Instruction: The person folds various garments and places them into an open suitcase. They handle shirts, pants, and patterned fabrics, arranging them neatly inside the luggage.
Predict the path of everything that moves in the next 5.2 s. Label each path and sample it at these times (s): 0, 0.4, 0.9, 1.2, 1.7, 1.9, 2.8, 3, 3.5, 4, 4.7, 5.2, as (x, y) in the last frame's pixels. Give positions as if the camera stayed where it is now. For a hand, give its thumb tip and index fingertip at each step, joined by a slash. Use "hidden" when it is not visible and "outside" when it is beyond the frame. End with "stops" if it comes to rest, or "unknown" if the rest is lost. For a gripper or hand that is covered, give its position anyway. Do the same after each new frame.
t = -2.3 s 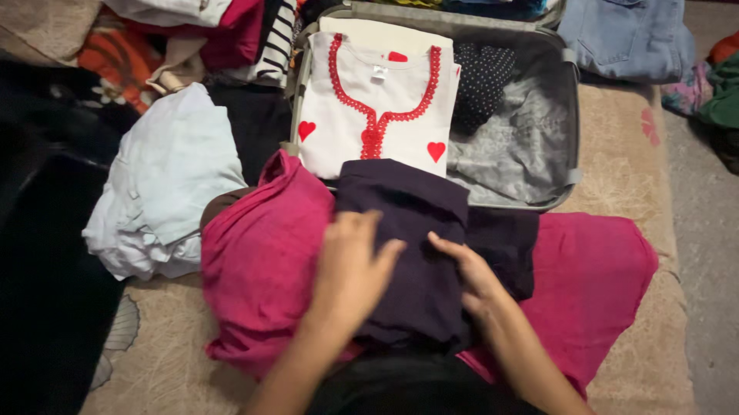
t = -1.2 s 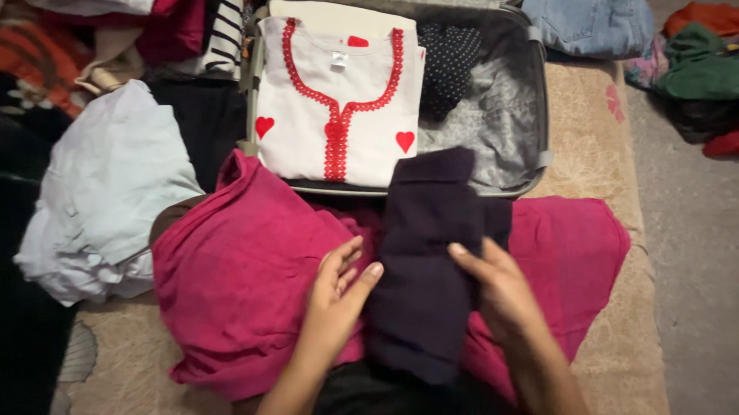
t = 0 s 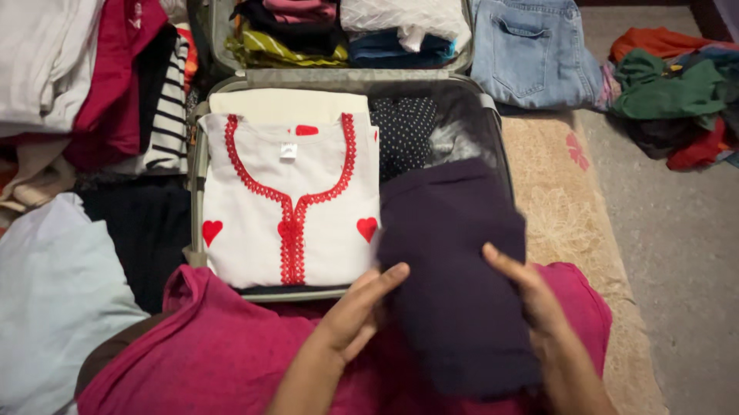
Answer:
dark purple folded garment: (456, 277) (467, 188) (422, 205) (415, 204) (413, 215) (413, 213) (412, 219) stops
pale mint garment: (58, 311) (58, 311) (58, 311) (58, 311) (58, 311) (58, 311) (58, 311) (58, 311) (68, 312) (56, 285) (50, 283) outside
white garment: (46, 213) (46, 213) (46, 213) (46, 213) (46, 213) (46, 213) (46, 213) (46, 213) (46, 213) outside outside outside
left hand: (401, 271)/(412, 263) (354, 248)/(340, 226) (352, 245)/(343, 229) (425, 265)/(419, 236) (479, 316)/(448, 271) (481, 323)/(458, 265) (165, 246)/(138, 231) (117, 263)/(27, 253) (125, 252)/(35, 264) (2, 259)/(15, 264) (64, 238)/(19, 258) outside
right hand: (490, 251)/(469, 259) (497, 174)/(481, 173) (439, 206)/(429, 216) (425, 217)/(472, 189) (382, 196)/(376, 166) (380, 195)/(376, 164) (399, 249)/(413, 212) (394, 272)/(405, 240) (393, 272)/(398, 258) (389, 271)/(394, 258) stops

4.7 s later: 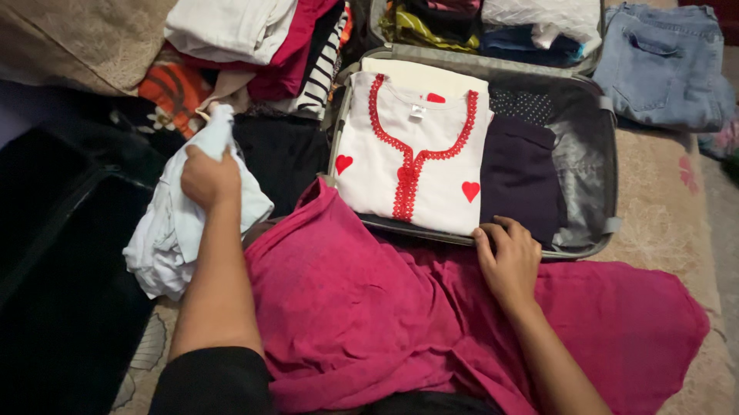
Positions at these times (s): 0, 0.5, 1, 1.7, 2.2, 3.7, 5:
pale mint garment: (210, 179) (115, 294) (389, 282) (412, 274) (431, 250) (487, 268) (517, 255)
white garment: (159, 248) (120, 255) (277, 281) (298, 280) (310, 267) (384, 299) (434, 306)
left hand: (226, 148)/(196, 155) (130, 168)/(137, 171) (456, 317)/(466, 262) (489, 367)/(509, 284) (249, 274)/(276, 300) (372, 261)/(409, 259) (423, 214)/(444, 173)
right hand: (476, 232)/(481, 228) (477, 229)/(479, 224) (447, 250)/(420, 239) (449, 266)/(432, 259) (486, 259)/(470, 253) (449, 310)/(451, 269) (527, 234)/(529, 206)

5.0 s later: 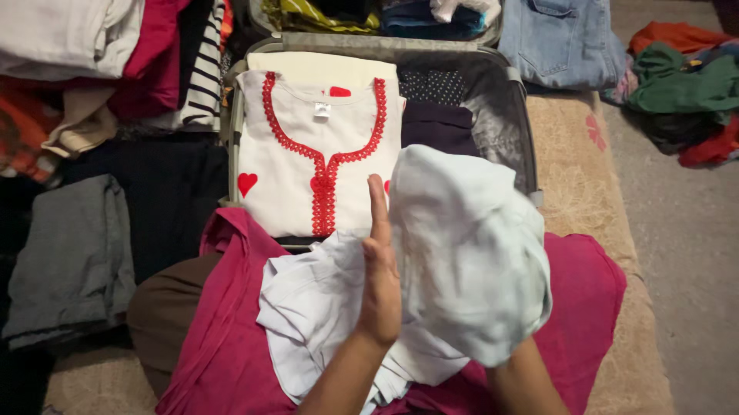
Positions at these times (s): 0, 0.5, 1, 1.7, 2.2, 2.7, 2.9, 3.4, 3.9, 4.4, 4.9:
pale mint garment: (468, 254) (396, 247) (382, 245) (442, 325) (506, 394) (443, 284) (502, 151) (450, 99) (461, 85) (486, 83) (489, 93)
left hand: (360, 241)/(377, 180) (332, 225)/(371, 210) (356, 225)/(387, 221) (401, 285)/(448, 279) (396, 336)/(455, 316) (366, 195)/(418, 206) (359, 143)/(396, 154) (347, 154)/(377, 165) (350, 163)/(377, 171) (351, 164)/(377, 171) (350, 169)/(375, 177)
right hand: (474, 230)/(470, 197) (450, 231)/(455, 202) (398, 227)/(382, 212) (425, 369)/(445, 286) (469, 321)/(481, 231) (462, 280)/(440, 246) (521, 159)/(499, 154) (470, 120)/(461, 119) (498, 83)/(481, 85) (487, 100)/(487, 89) (457, 103)/(467, 71)

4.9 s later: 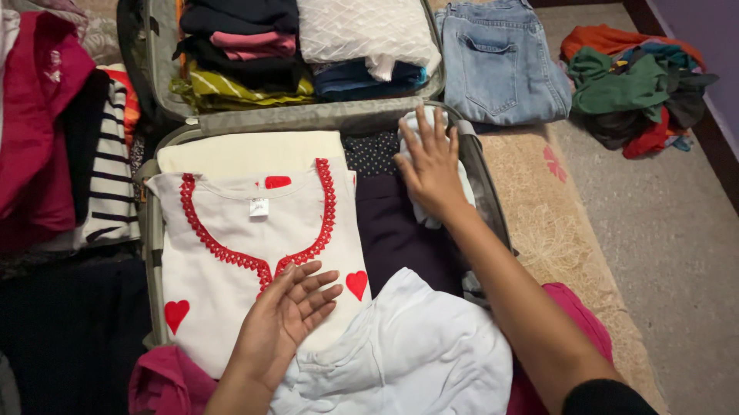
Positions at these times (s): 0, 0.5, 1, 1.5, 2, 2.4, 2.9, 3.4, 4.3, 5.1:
pale mint garment: (434, 167) (433, 194) (433, 194) (433, 194) (433, 194) (433, 194) hidden hidden hidden hidden
white garment: (404, 352) (404, 352) outside outside outside (418, 330) (438, 186) (432, 187) (424, 194) (443, 209)
turquoise garment: hidden hidden (439, 362) (439, 362) (439, 362) (439, 362) (439, 362) (439, 362) (439, 362) outside
left hand: (287, 271)/(319, 269) (281, 267)/(312, 264) (331, 369)/(361, 361) outside outside (297, 345)/(334, 284) (390, 168)/(399, 157) (424, 196)/(395, 169) (424, 185)/(413, 147) outside
right hand: (400, 160)/(406, 123) (415, 214)/(424, 193) outside/(445, 382) outside outside (465, 363)/(452, 239) (470, 178)/(462, 149) (452, 171)/(462, 123) (413, 148)/(419, 125) (442, 375)/(444, 340)

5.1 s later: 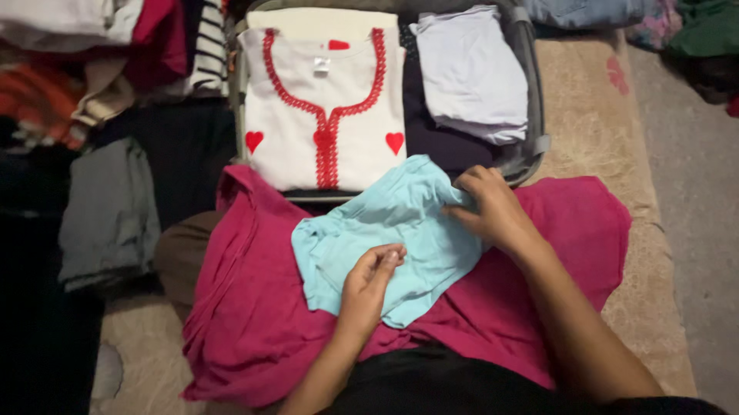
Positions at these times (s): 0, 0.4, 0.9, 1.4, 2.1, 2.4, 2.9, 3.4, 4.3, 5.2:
turquoise garment: (387, 240) (343, 288) (348, 301) (477, 227) (508, 126) (488, 128) (478, 124) (470, 124) (481, 131) (474, 134)
left hand: (394, 250)/(404, 244) (339, 274)/(329, 249) (314, 280)/(291, 258) (383, 196)/(402, 178) (416, 156)/(403, 131) (418, 159)/(378, 119) (412, 178)/(394, 107) (406, 175)/(430, 155) (416, 190)/(412, 167) (411, 147)/(382, 121)
right hand: (448, 213)/(455, 189) (361, 343)/(337, 303) (362, 273)/(373, 258) (471, 193)/(442, 151) (509, 139)/(520, 108) (502, 144)/(551, 104) (435, 186)/(451, 147) (495, 164)/(480, 153) (489, 175)/(487, 178) (506, 138)/(520, 106)

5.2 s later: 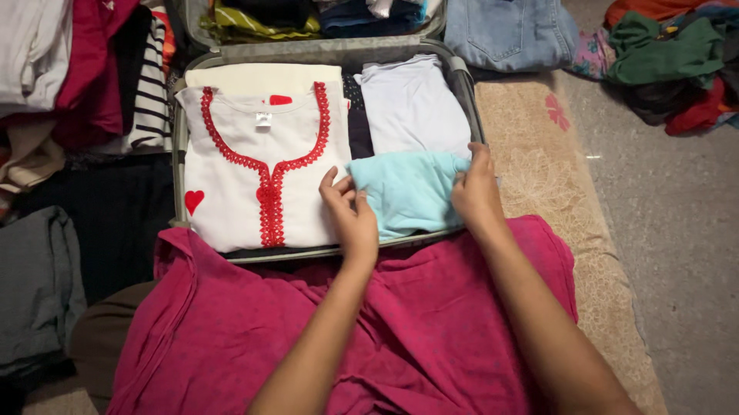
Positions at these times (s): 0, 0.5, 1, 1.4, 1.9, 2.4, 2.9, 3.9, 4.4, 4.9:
left hand: (366, 191)/(336, 166) (373, 215)/(349, 176) (358, 195)/(337, 166) (400, 231)/(396, 159) (378, 183)/(366, 138) (362, 236)/(396, 180) (383, 214)/(354, 176) (406, 211)/(393, 165) (417, 233)/(389, 162) (371, 232)/(379, 167)
right hand: (461, 175)/(472, 145) (451, 176)/(466, 153) (467, 163)/(469, 141) (428, 183)/(426, 146) (430, 169)/(448, 126) (451, 223)/(415, 173) (443, 198)/(441, 152) (419, 212)/(430, 153) (423, 235)/(430, 155) (435, 228)/(439, 159)

